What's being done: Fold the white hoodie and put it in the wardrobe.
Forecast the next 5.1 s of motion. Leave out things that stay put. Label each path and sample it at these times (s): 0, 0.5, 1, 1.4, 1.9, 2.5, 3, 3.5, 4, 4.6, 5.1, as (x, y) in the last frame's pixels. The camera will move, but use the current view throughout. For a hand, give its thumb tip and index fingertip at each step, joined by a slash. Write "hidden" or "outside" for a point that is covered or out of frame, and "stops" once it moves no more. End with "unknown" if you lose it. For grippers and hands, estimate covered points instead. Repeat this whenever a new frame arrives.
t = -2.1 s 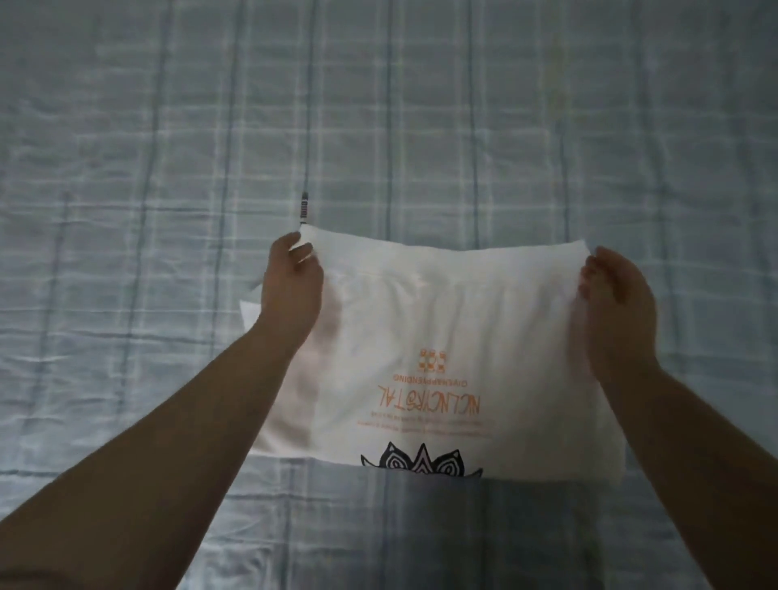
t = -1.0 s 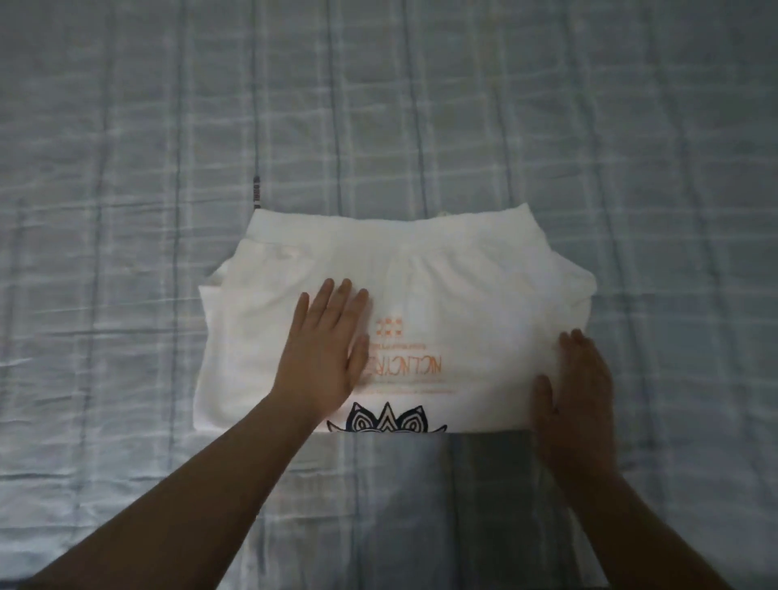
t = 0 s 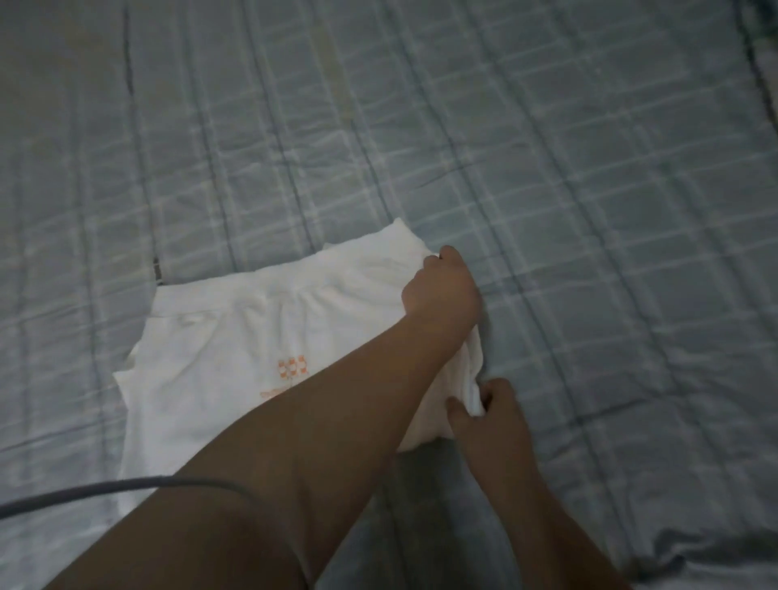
white hoodie with mandala print: (304, 347) (239, 382) (160, 402) (166, 398) (132, 402) (155, 398) (194, 397) (160, 398) (168, 403) (206, 510) (125, 503)
left hand: (453, 282)/(446, 261) (250, 308)/(283, 271) (72, 386)/(102, 339) (89, 388)/(111, 350) (86, 425)/(103, 376) (126, 438)/(136, 397) (138, 329)/(146, 316) (141, 516)/(149, 457) (139, 498)/(160, 444) outside/(188, 585) (49, 523)/(57, 493)
right hand: (446, 401)/(471, 403) (279, 454)/(302, 381) (106, 508)/(104, 438) (95, 514)/(109, 442) (146, 397)/(152, 367) (157, 367)/(161, 356) (187, 299)/(181, 289) (220, 492)/(213, 438) (253, 477)/(232, 427) outside/(285, 560) (212, 486)/(201, 473)

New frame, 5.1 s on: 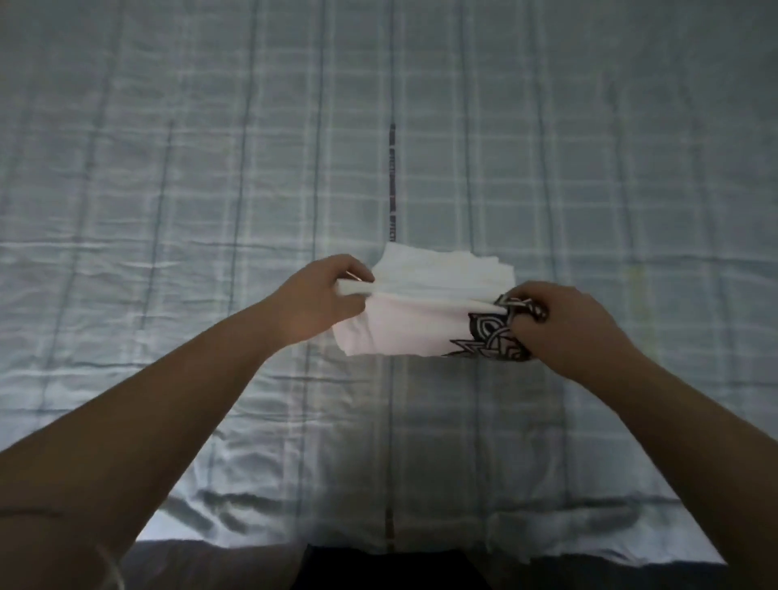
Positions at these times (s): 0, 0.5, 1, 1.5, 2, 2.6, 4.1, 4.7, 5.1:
white hoodie with mandala print: (432, 307) (431, 284) (436, 278) (435, 286) (434, 286) (432, 300) hidden hidden hidden
left hand: (366, 301)/(375, 280) (361, 225)/(352, 227) (421, 305)/(421, 264) (422, 301)/(417, 263) (363, 263)/(341, 296) (356, 278)/(351, 294) unknown
right hand: (513, 317)/(499, 305) (529, 236)/(512, 274) (473, 280)/(480, 241) (450, 296)/(459, 258) (500, 256)/(511, 283) (501, 279)/(494, 294) unknown

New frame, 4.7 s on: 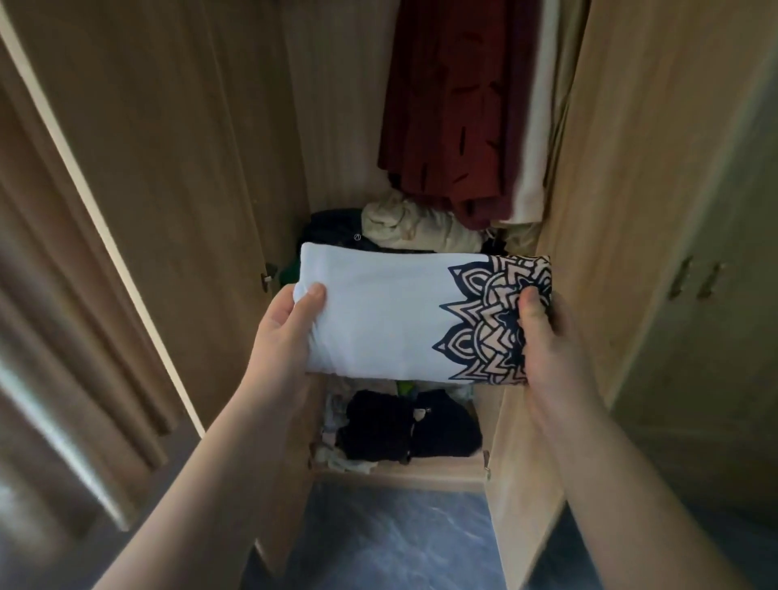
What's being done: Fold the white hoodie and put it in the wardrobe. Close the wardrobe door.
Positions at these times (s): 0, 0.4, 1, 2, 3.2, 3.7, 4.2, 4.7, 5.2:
white hoodie with mandala print: (422, 316) (421, 264) (386, 240) (396, 270) (384, 272) stops
light wooden wardrobe door: (614, 231) (614, 231) (614, 231) (614, 231) (614, 231) (614, 231) (595, 243) (474, 227) (466, 197)
left hand: (321, 284)/(331, 287) (354, 235)/(356, 242) (340, 216)/(345, 218) (380, 245)/(376, 237) (441, 282)/(443, 267) (583, 368)/(584, 347) (569, 360)/(569, 329) (431, 301)/(435, 294) (402, 258)/(403, 250)
right hand: (526, 283)/(517, 278) (484, 235)/(481, 231) (422, 219)/(417, 217) (412, 241)/(415, 234) (471, 290)/(481, 275) (643, 378)/(663, 354) (614, 320)/(604, 328) (447, 292)/(441, 262) (411, 270)/(409, 238)

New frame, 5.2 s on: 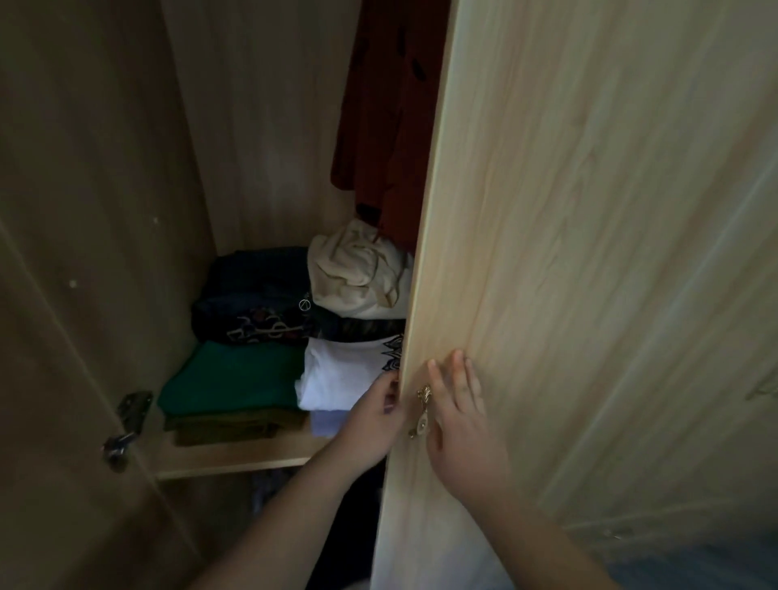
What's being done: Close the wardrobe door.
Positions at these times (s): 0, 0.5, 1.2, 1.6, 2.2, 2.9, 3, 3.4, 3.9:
light wooden wardrobe door: (541, 286) (572, 296) outside outside outside (614, 333) (594, 312) (547, 280) (564, 283)
light wooden wardrobe door: (55, 444) (55, 444) (55, 444) (55, 444) (113, 386) (246, 291) (235, 286) (220, 287) (221, 281)
left hand: (420, 396)/(418, 377) (400, 436)/(401, 397) outside unknown
right hand: (440, 423)/(435, 361) (443, 426)/(438, 370) outside outside unknown

